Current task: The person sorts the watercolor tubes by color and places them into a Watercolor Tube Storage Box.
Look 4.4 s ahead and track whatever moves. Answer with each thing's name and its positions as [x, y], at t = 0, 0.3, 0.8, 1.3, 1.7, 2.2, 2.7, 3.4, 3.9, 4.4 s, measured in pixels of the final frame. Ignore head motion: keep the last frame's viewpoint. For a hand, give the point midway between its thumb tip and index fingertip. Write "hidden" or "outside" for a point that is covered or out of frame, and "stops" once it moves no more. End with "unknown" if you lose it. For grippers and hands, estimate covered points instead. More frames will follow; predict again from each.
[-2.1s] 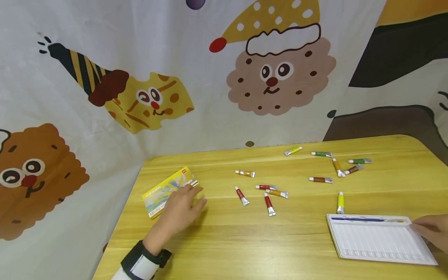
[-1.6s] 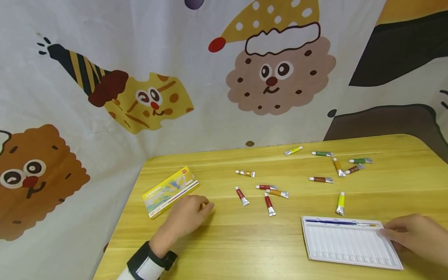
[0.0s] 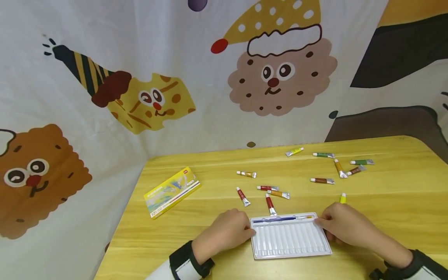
white plastic paint tray: [289, 236] [288, 232] [286, 224] [286, 220] stops
left hand: [252, 238] [253, 233] [252, 224] [252, 219] [252, 218] [252, 217] [245, 196] [245, 199] [241, 201] [248, 196]
right hand: [323, 228] [322, 225] [319, 218] stops

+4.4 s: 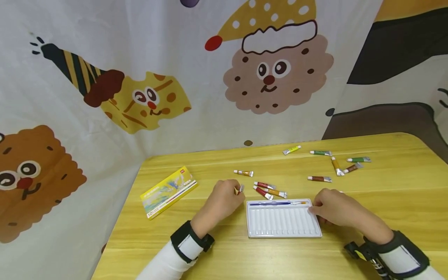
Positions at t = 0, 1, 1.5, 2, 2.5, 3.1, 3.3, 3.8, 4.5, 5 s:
red paint tube: [239, 191] [251, 220] stops
left hand: [245, 196] [253, 221] [254, 223] [255, 223] [254, 226] stops

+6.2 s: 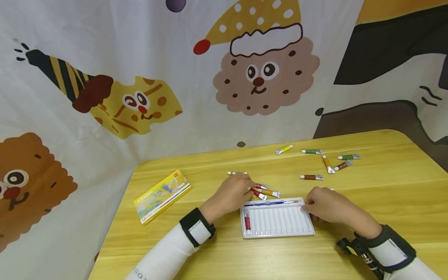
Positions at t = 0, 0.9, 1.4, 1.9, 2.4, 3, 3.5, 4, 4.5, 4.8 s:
red paint tube: [257, 193] [254, 189] [243, 185] [245, 199] [248, 217] [251, 221] stops
left hand: [257, 191] [254, 194] [248, 190] [249, 202] [248, 220] [251, 225] [254, 226] [252, 223] [251, 229] [252, 229]

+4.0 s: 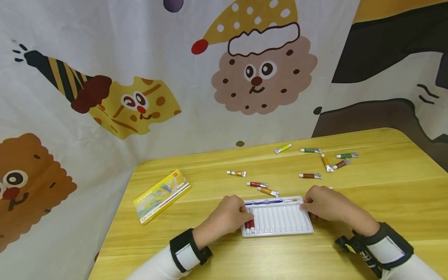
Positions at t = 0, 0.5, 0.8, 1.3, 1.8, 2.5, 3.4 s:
left hand: [251, 222] [250, 228] [251, 228] [250, 228] [251, 228] [251, 226] [254, 182]

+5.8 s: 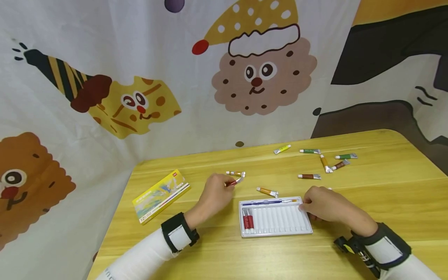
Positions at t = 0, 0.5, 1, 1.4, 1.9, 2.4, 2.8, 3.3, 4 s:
red paint tube: [233, 183] [245, 205] [251, 215] [252, 218] [255, 221] stops
left hand: [238, 187] [250, 211] [250, 223] [252, 221] [253, 221] [255, 221] [256, 229] stops

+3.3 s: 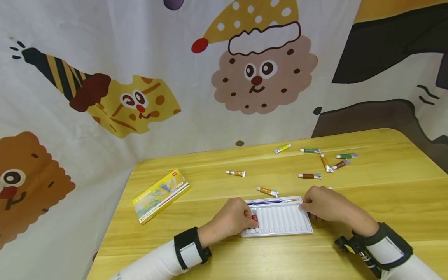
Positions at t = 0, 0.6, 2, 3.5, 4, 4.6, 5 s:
orange paint tube: [236, 173] [236, 173] [236, 173] [234, 174] [235, 175] [247, 190] [253, 205]
left hand: [255, 228] [255, 228] [244, 183] [236, 176] [237, 177] [251, 193] [258, 206]

